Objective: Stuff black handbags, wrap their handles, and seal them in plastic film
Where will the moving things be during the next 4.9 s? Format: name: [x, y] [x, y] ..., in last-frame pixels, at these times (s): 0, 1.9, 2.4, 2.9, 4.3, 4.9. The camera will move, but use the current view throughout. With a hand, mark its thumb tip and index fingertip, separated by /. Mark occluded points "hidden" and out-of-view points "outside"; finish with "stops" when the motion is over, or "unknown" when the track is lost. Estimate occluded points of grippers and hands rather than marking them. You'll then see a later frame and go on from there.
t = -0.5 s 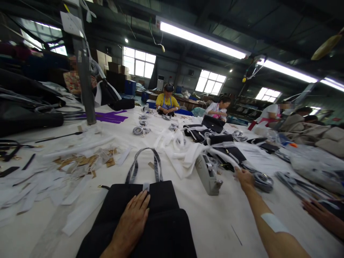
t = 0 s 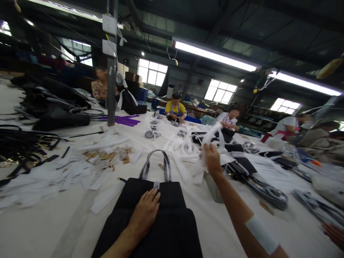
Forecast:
white foam roll with thin wrap: [210, 139] [133, 202] [135, 202] [137, 202] [146, 201] [153, 203]
left hand: [156, 203]/[161, 194] [158, 199]/[157, 206] unknown

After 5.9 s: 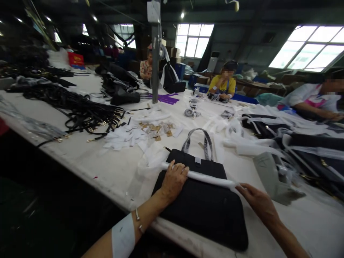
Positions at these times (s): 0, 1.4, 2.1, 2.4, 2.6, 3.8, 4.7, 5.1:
black handbag: [200, 195] [200, 195] [201, 185] [202, 188] [200, 194] [198, 193] [194, 190] [194, 190]
left hand: [187, 176]/[190, 168] [191, 181]/[187, 174] [192, 183]/[187, 181] unknown
right hand: [237, 188]/[238, 188] [210, 191]/[210, 180] [213, 196]/[217, 191] [211, 196]/[217, 191] [211, 195]/[218, 191] [214, 189]/[220, 194] [179, 176]/[183, 162] [179, 176]/[182, 162]

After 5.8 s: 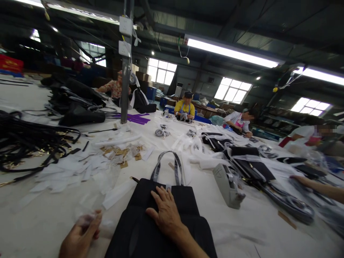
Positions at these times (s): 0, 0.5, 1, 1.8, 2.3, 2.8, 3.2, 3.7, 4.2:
white foam roll with thin wrap: [103, 226] [101, 219] [100, 220] [98, 223] [98, 228] [96, 219] [93, 226] [95, 220] [91, 233]
left hand: [104, 216]/[99, 218] [107, 221]/[103, 219] [112, 222]/[104, 230] [112, 220]/[112, 216] [92, 217]/[89, 221] [88, 204]/[84, 213] [77, 214]/[79, 216] [103, 223]/[109, 207] [95, 215]/[89, 227]

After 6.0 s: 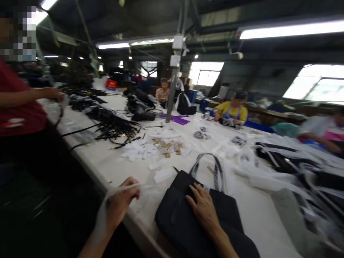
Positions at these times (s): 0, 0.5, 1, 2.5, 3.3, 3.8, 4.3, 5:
white foam roll with thin wrap: [137, 188] [136, 183] [135, 179] hidden outside [291, 248] [225, 235] [146, 179]
right hand: [188, 198]/[191, 187] [188, 197]/[190, 186] [188, 195]/[190, 184] [274, 256]/outside outside outside [219, 251]/[213, 234] outside/[228, 237]

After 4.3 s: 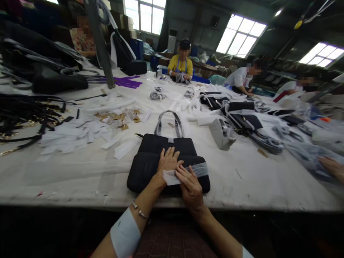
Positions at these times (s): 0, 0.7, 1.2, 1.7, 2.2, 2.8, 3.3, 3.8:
black handbag: [168, 163] [168, 163] [168, 164] [167, 146] [167, 154] [171, 155] [168, 156] [168, 160]
white foam roll with thin wrap: [185, 173] [73, 176] stops
left hand: [181, 160]/[178, 153] [176, 163]/[175, 156] [138, 191]/[145, 170] [146, 133]/[140, 134] [146, 140]/[144, 137] [166, 143]/[159, 134] [166, 144]/[159, 136] [177, 163]/[176, 151]
right hand: [182, 179]/[177, 172] [199, 186]/[187, 167] [206, 176]/[189, 163] [194, 135]/[193, 143] [196, 143]/[195, 151] [193, 139]/[196, 131] [176, 149]/[177, 142] [179, 154]/[179, 148]

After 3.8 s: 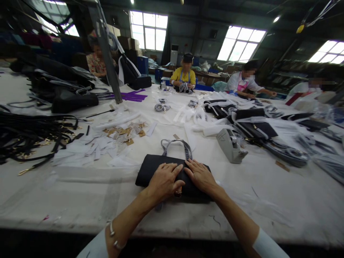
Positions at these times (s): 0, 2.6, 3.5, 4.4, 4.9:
black handbag: [175, 177] hidden [166, 181] stops
coiled strap wrapped in plastic: [162, 108] [162, 108] [162, 111] [170, 146] [171, 145]
left hand: [184, 182]/[183, 169] [174, 138]/[172, 140] [162, 114]/[161, 115] [170, 144]/[172, 142] [170, 141]/[170, 140]
right hand: [185, 170]/[185, 163] [175, 142]/[172, 133] [174, 141]/[171, 140] stops

